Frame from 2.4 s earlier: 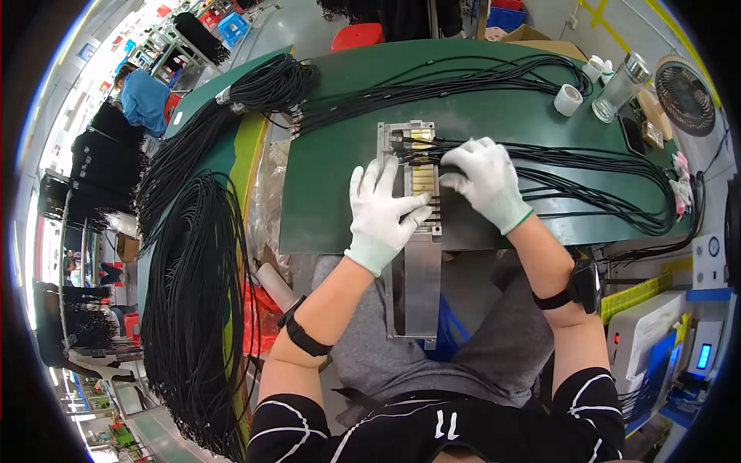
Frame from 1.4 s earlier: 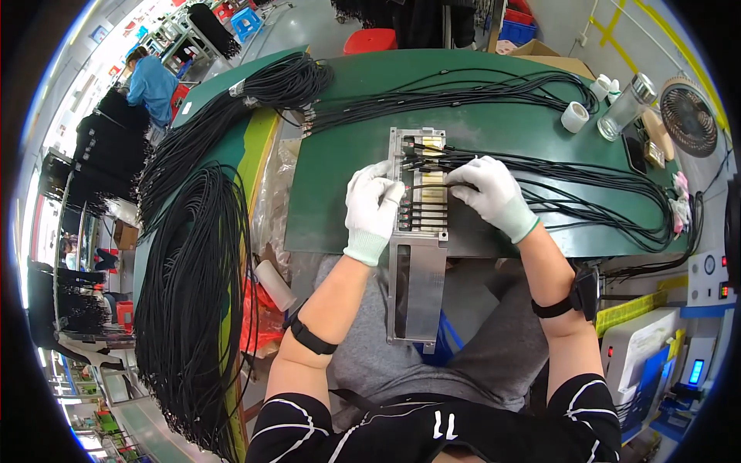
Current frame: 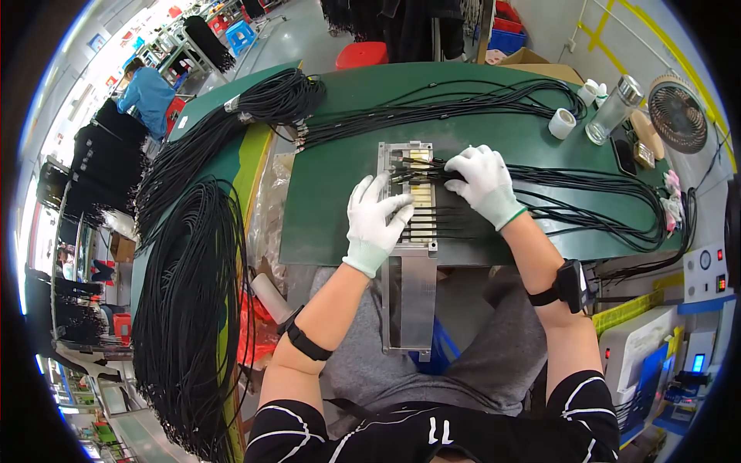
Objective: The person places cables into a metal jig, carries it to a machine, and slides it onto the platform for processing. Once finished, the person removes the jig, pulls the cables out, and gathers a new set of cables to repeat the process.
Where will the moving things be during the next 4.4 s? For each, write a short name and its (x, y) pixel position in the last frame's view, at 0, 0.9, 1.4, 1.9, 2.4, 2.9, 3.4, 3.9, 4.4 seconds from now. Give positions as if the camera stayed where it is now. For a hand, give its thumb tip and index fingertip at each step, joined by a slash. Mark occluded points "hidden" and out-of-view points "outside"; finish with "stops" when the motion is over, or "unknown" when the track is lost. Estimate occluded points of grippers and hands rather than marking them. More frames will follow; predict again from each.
left hand: (411, 210)/(409, 199) (380, 189)/(373, 191) (377, 190)/(376, 186) (378, 190)/(380, 187) (401, 199)/(399, 189) (420, 213)/(419, 199) (386, 187)/(381, 188) (378, 187)/(378, 186) (376, 187)/(379, 186)
right hand: (454, 178)/(457, 172) (445, 193)/(450, 186) (446, 189)/(447, 184) (444, 191)/(445, 184) (442, 194)/(443, 186) (456, 161)/(460, 156) (453, 182)/(457, 175) (446, 192)/(449, 185) (443, 191)/(445, 187)

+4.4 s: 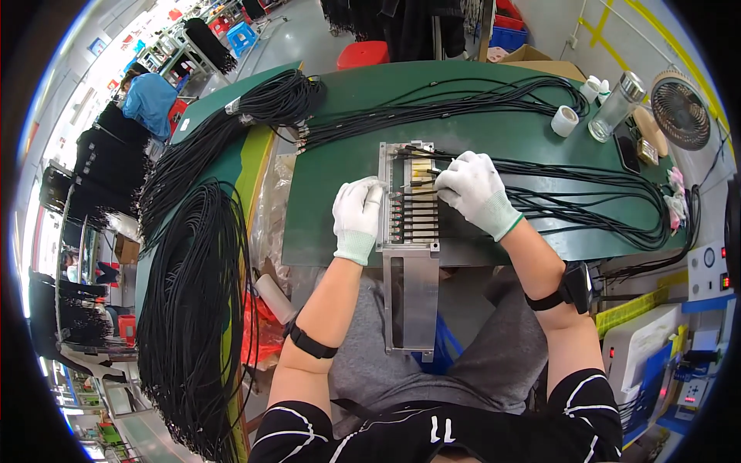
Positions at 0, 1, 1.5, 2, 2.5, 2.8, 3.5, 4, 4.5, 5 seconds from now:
left hand: (376, 188)/(380, 187) (395, 188)/(388, 187) (404, 188)/(396, 187) (398, 190)/(394, 191) (402, 191)/(398, 196) (396, 192)/(394, 199) (375, 182)/(373, 185) (378, 183)/(381, 183) (418, 202)/(418, 186) (421, 203)/(418, 187)
right hand: (444, 191)/(445, 188) (442, 181)/(444, 172) (418, 194)/(422, 185) (413, 200)/(416, 190) (424, 202)/(424, 191) (409, 203)/(411, 190) (439, 187)/(441, 184) (445, 185)/(449, 182) (442, 185)/(444, 182) (453, 160)/(459, 156)

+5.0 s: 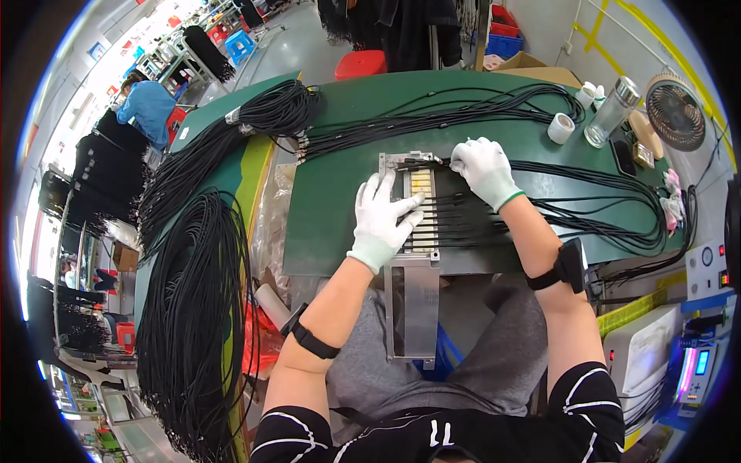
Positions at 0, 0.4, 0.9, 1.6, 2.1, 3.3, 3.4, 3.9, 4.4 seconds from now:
left hand: (419, 212)/(416, 196) (414, 201)/(403, 192) (408, 200)/(402, 197) (377, 186)/(374, 185) (394, 192)/(393, 182) (410, 203)/(405, 201) (410, 203)/(405, 202) (388, 191)/(381, 190) (383, 191)/(386, 188)
right hand: (450, 168)/(456, 164) (422, 202)/(424, 192) (427, 201)/(430, 190) (443, 184)/(447, 182) (442, 185)/(446, 183) (421, 207)/(424, 195) (420, 213)/(423, 201) (440, 195)/(443, 190) (450, 192)/(455, 192)

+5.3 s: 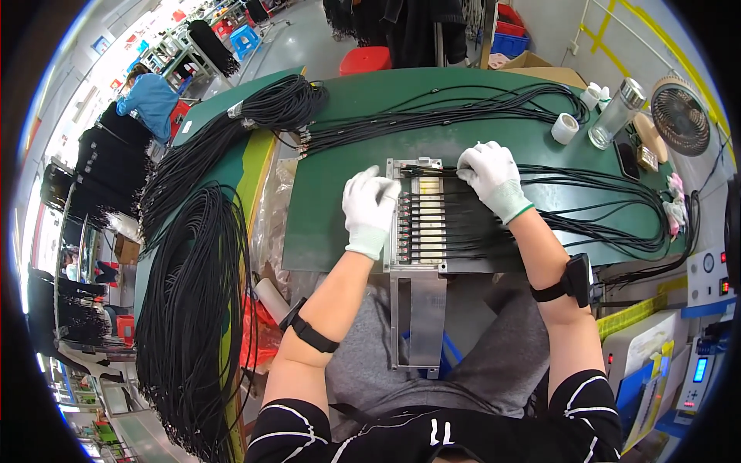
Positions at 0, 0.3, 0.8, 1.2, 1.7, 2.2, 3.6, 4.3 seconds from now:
left hand: (399, 188)/(392, 183) (390, 183)/(383, 180) (403, 190)/(400, 189) (384, 183)/(384, 177) (418, 198)/(414, 183) (412, 179)/(403, 177) (394, 177)/(392, 174) (385, 180)/(385, 174)
right hand: (460, 173)/(465, 168) (461, 170)/(466, 164) (424, 195)/(429, 183) (448, 184)/(451, 179) (438, 181)/(443, 176) (461, 169)/(465, 162) (435, 188)/(437, 181) (460, 178)/(462, 174)

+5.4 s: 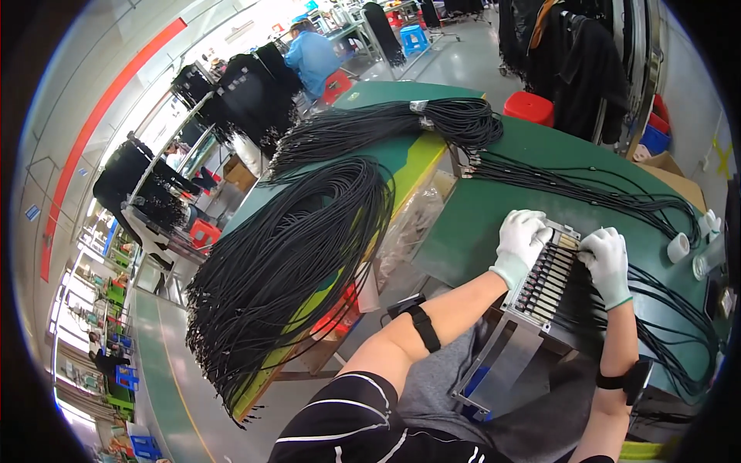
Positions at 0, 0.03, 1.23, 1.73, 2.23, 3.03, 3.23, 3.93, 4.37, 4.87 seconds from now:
left hand: (550, 231)/(539, 230) (549, 231)/(539, 231) (528, 221)/(525, 218) (526, 224)/(527, 223) (544, 238)/(544, 227) (552, 238)/(548, 230) (547, 233)/(546, 227) (542, 224)/(535, 220) (531, 220)/(531, 217) (534, 225)/(535, 222)
right hand: (580, 252)/(584, 247) (578, 253)/(582, 247) (583, 246)/(585, 246) (582, 245)/(586, 241) (580, 246)/(583, 241) (559, 244)/(564, 237) (563, 248)/(568, 241) (579, 247)/(581, 242) (577, 240)/(579, 237) (572, 247)/(569, 237)

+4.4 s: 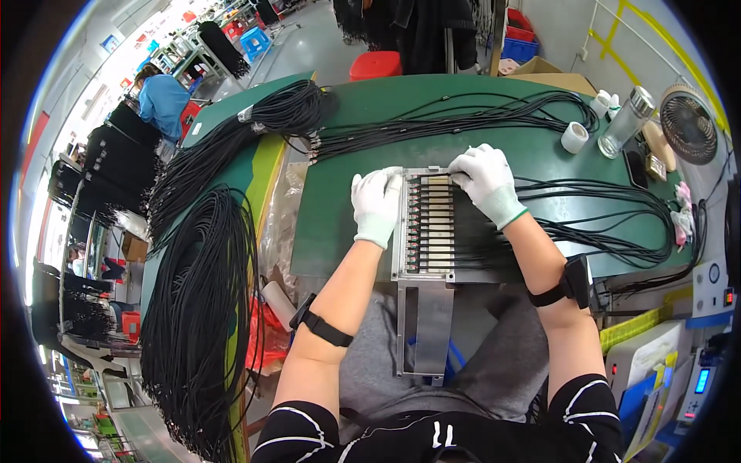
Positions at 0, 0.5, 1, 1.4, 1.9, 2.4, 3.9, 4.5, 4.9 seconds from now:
metal cable jig with hinged lid: (425, 242) (425, 242) (420, 243) (420, 245) (429, 220) (412, 211) (423, 196) (466, 198) (711, 311)
metal cable jig with hinged lid: hidden hidden hidden hidden hidden (658, 373) (437, 242) (446, 246) (441, 221)
set of looped black cables: (596, 225) (594, 220) (581, 224) (581, 224) (581, 224) (581, 224) (581, 224) (632, 235) (607, 276)
set of looped black cables: hidden hidden hidden hidden hidden (569, 432) (495, 320) (497, 323) (484, 305)
left hand: (396, 176)/(397, 172) (401, 179)/(403, 175) (399, 182)/(403, 174) (392, 180)/(400, 172) (392, 182)/(397, 171) (378, 173)/(384, 161) (413, 286)/(422, 261) (413, 287)/(425, 262) (408, 256)/(428, 229)
right hand: (454, 176)/(454, 172) (452, 184)/(445, 176) (464, 280)/(437, 267) (434, 336)/(411, 327) (460, 214)/(461, 195) (655, 374)/(658, 370) (443, 172)/(452, 152) (445, 179)/(469, 167) unknown

